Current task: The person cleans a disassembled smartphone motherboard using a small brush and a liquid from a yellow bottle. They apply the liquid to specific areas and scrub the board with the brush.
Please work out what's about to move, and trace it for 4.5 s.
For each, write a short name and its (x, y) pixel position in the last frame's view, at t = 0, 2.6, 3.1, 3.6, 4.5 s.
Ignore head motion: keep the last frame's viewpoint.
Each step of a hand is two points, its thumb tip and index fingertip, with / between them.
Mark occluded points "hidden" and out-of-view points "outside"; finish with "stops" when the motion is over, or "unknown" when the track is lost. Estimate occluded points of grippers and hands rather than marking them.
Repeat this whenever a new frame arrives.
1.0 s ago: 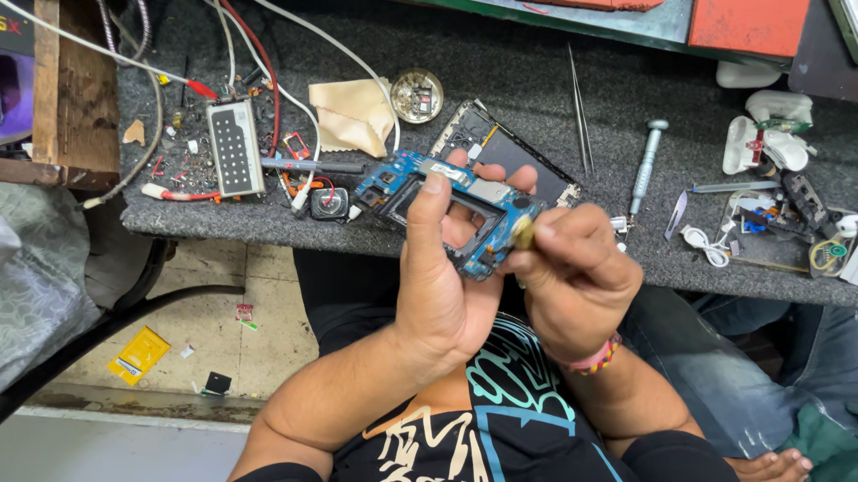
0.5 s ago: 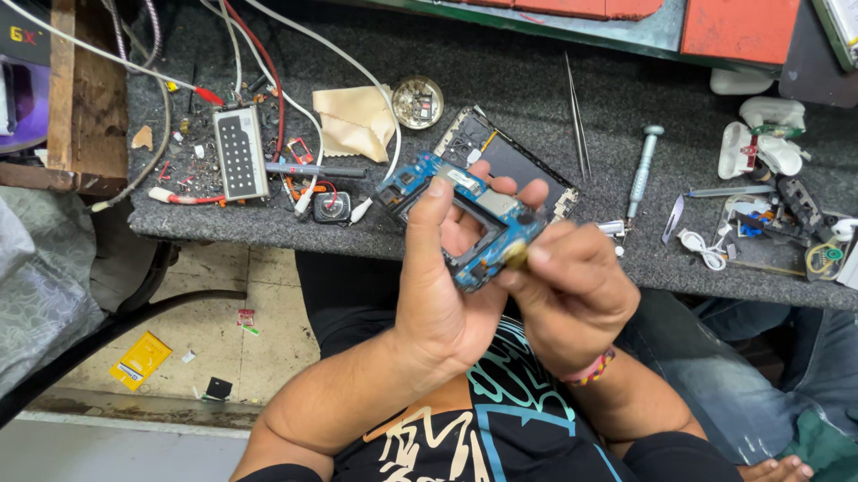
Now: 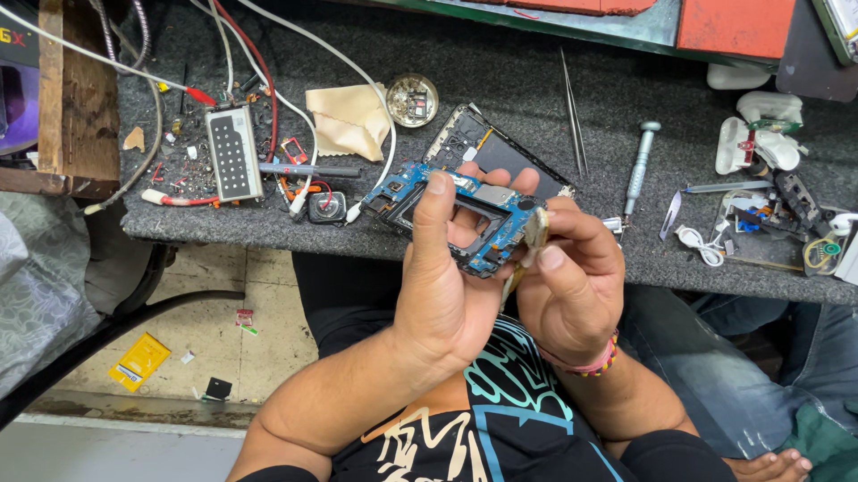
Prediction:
phone frame with blue motherboard: (453, 217) (409, 174) (408, 176) (403, 184) (396, 176)
yellowed toothbrush: (523, 261) (611, 117) (611, 117) (611, 117) (549, 259)
left hand: (429, 180)/(479, 166) (435, 175)/(441, 129) (433, 174)/(440, 129) (427, 182)/(437, 137) (341, 213)/(458, 138)

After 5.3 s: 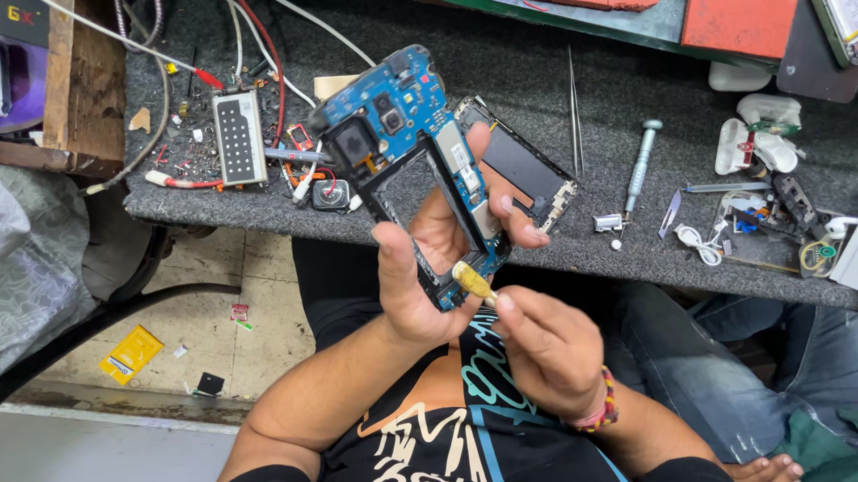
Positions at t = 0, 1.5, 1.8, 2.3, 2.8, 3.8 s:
phone frame with blue motherboard: (416, 177) (509, 287) (510, 291) (520, 302) (510, 312) (505, 286)
yellowed toothbrush: (491, 297) (586, 264) (595, 258) (679, 224) (682, 188) (616, 248)
left hand: (364, 233)/(479, 144) (490, 316)/(550, 298) (491, 321)/(557, 300) (497, 338)/(557, 327) (490, 337)/(545, 341) (513, 323)/(530, 226)
right hand: (510, 309)/(508, 287) (592, 276)/(600, 260) (604, 265)/(599, 252) (643, 240)/(661, 220) (647, 215)/(648, 196) (602, 254)/(586, 245)

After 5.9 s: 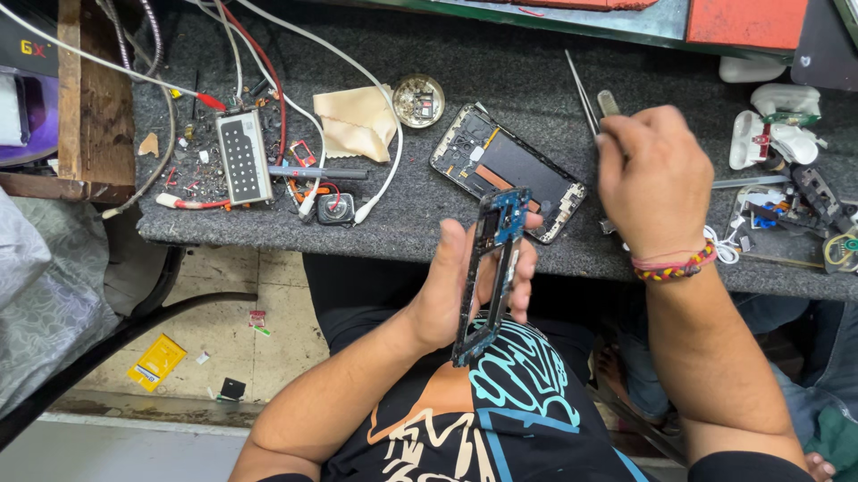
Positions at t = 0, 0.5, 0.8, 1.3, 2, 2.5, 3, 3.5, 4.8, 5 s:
phone frame with blue motherboard: (491, 274) (489, 277) (490, 279) (495, 278) (497, 278) (495, 279) (496, 278) (495, 278) (534, 266) (531, 269)
long metal tweezers: (586, 104) (577, 105) (630, 178) (586, 306) (567, 322) (560, 316) (569, 317) (561, 312) (667, 297) (667, 295)
left hand: (444, 223)/(537, 222) (456, 210)/(513, 236) (468, 208)/(513, 236) (476, 218)/(515, 239) (477, 227)/(510, 238) (473, 226)/(508, 238) (477, 227)/(508, 238) (479, 226)/(506, 238) (498, 236)/(507, 224) (502, 244)/(513, 230)
right hand: (603, 138)/(605, 128) (590, 138)/(599, 118) (600, 188)/(605, 180) (524, 278)/(556, 287) (507, 283)/(540, 296) (503, 280)/(538, 290) (513, 281)/(544, 293) (508, 267)/(541, 282) (584, 241)/(588, 220) (585, 244)/(583, 225)

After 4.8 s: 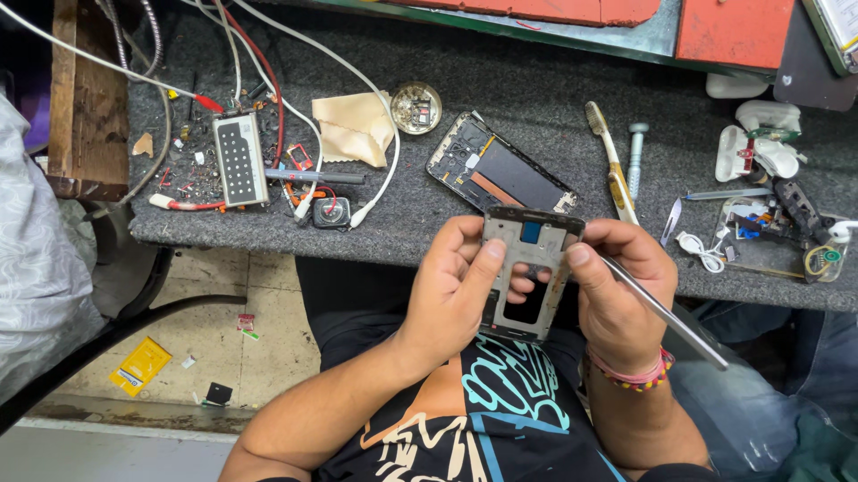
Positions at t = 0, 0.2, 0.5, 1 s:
phone frame with blue motherboard: (528, 274) (525, 278) (527, 278) (511, 260)
long metal tweezers: (657, 308) (658, 307) (652, 309) (645, 282)
left hand: (494, 245)/(503, 233) (497, 253)/(508, 239) (495, 258)/(511, 237) (465, 186)/(546, 200)
right hand: (578, 251)/(582, 230) (579, 254)/(577, 235) (579, 253)/(580, 234) (563, 217)/(568, 196)

